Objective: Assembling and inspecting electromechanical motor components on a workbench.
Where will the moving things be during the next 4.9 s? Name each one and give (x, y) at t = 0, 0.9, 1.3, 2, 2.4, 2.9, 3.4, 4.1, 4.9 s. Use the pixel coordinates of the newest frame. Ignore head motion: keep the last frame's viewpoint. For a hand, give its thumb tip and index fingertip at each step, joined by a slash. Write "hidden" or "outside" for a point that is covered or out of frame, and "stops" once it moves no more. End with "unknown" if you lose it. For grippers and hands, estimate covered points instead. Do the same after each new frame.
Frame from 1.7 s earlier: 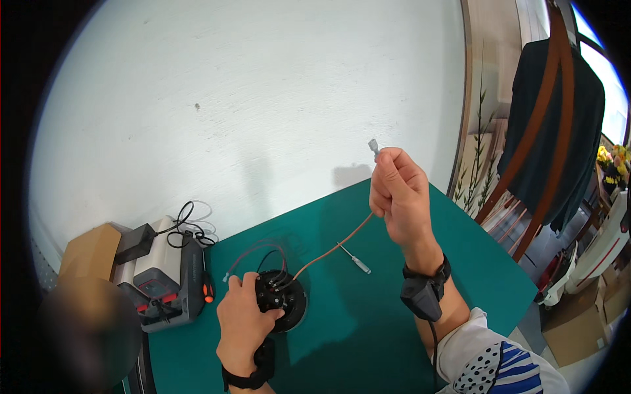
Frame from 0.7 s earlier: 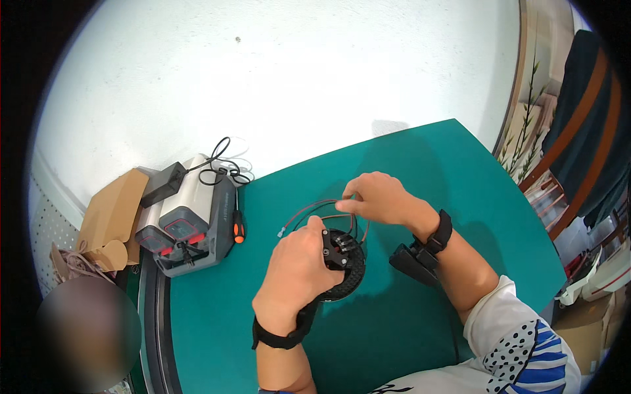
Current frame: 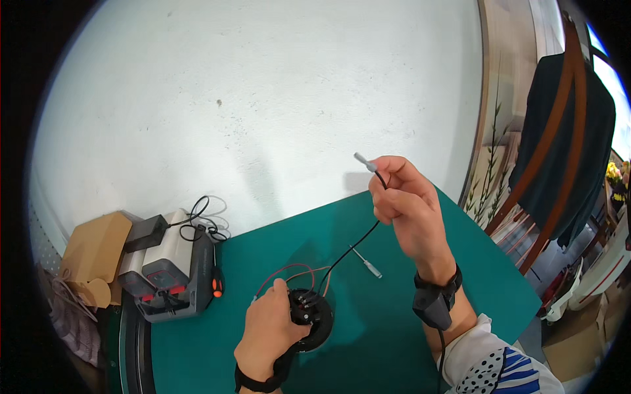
vacuum motor with silver housing and wires: (310, 317) (310, 317) (317, 314) (317, 316) (314, 317) (310, 316) (301, 316) (299, 308) (305, 277)
left hand: (308, 330)/(285, 298) (305, 327)/(288, 297) (307, 324)/(300, 294) (306, 329)/(298, 296) (305, 331)/(296, 297) (302, 326)/(290, 290) (285, 317)/(275, 288) (229, 293)/(218, 274) (288, 296)/(277, 276)
right hand: (383, 190)/(373, 165) (311, 257)/(308, 233) (316, 241)/(317, 212) (403, 177)/(392, 164) (405, 172)/(387, 172) (324, 243)/(313, 214) (321, 307)/(300, 279) (294, 306)/(282, 279) (298, 256)/(300, 233)

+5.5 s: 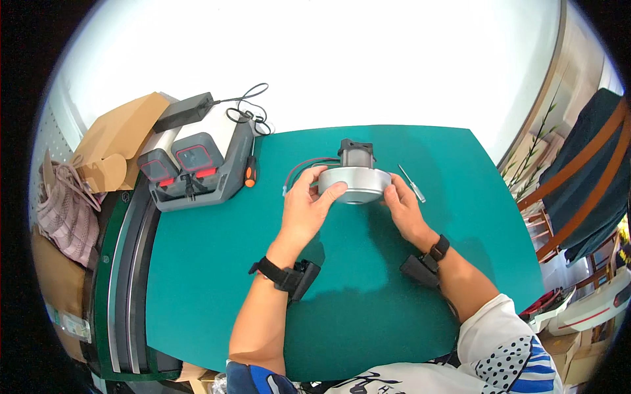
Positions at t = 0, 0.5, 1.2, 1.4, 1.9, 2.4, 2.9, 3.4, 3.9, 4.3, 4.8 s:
vacuum motor with silver housing and wires: (354, 175) (363, 187) (362, 192) (356, 194) (353, 191) (339, 189) (332, 184) (331, 186) (341, 187) stops
left hand: (343, 184)/(329, 167) (333, 191)/(332, 187) (352, 197)/(343, 188) (354, 210)/(338, 188) (337, 204)/(328, 163) (326, 207)/(308, 163) (324, 198)/(302, 165) (325, 198)/(300, 163) (333, 204)/(309, 187) (327, 201)/(311, 160) (338, 202)/(303, 170)
right hand: (382, 188)/(379, 172) (401, 176)/(383, 184) (403, 171)/(377, 184) (396, 177)/(381, 190) (373, 207)/(379, 197) (375, 189)/(373, 190) (361, 204)/(357, 197) (362, 202)/(359, 196) (375, 187)/(367, 184) (359, 209)/(364, 189) (368, 191)/(367, 178)

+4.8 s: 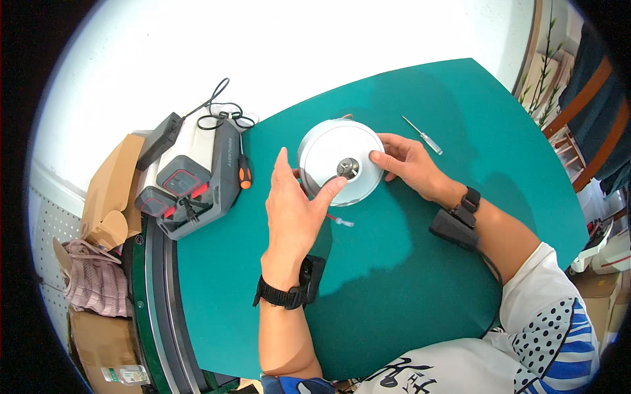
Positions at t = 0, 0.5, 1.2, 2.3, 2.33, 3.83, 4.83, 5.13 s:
vacuum motor with silver housing and wires: (341, 163) (343, 165) (343, 169) (339, 166) (339, 166) (361, 171) (367, 206) (384, 198)
small clear-handled screwdriver: (424, 137) (426, 131) (428, 122) (377, 162) (377, 162) (443, 176) stops
left hand: (337, 180)/(290, 155) (346, 190)/(306, 176) (358, 200)/(313, 192) (351, 196)/(313, 184) (351, 196)/(313, 185) (356, 212)/(328, 184) (320, 231)/(295, 209) (267, 223)/(234, 216)
right hand: (370, 158)/(367, 141) (384, 144)/(380, 131) (435, 128)/(438, 118) (378, 167)/(386, 157) (378, 170)/(386, 160) (415, 188)/(401, 133) (415, 236)/(408, 210) (432, 217)/(426, 198)

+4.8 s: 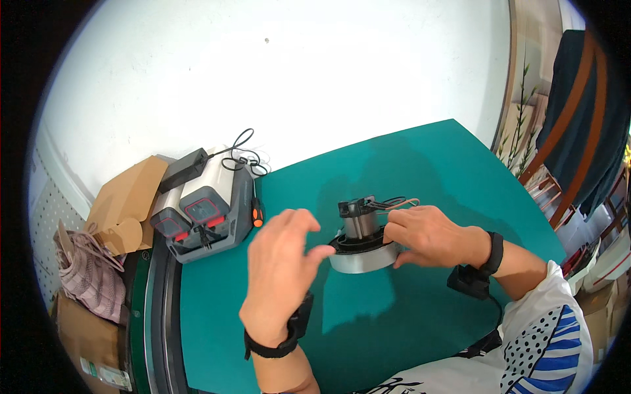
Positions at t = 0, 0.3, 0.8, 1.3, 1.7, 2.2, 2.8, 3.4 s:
vacuum motor with silver housing and wires: (363, 239) (376, 232) (517, 66) (452, 103) (438, 126) (442, 134) (443, 132) (441, 126)
left hand: (328, 254)/(312, 234) (292, 240)/(270, 230) (313, 242)/(290, 229) (333, 251)/(316, 236) (326, 247)/(311, 234) (331, 252)/(315, 238) (343, 255)/(324, 238) (339, 258)/(323, 240)
right hand: (401, 264)/(395, 241) (413, 248)/(407, 231) (541, 89)/(532, 63) (471, 111)/(467, 101) (457, 135)/(456, 131) (466, 146)/(463, 141) (435, 147)/(458, 130) (437, 143)/(455, 124)

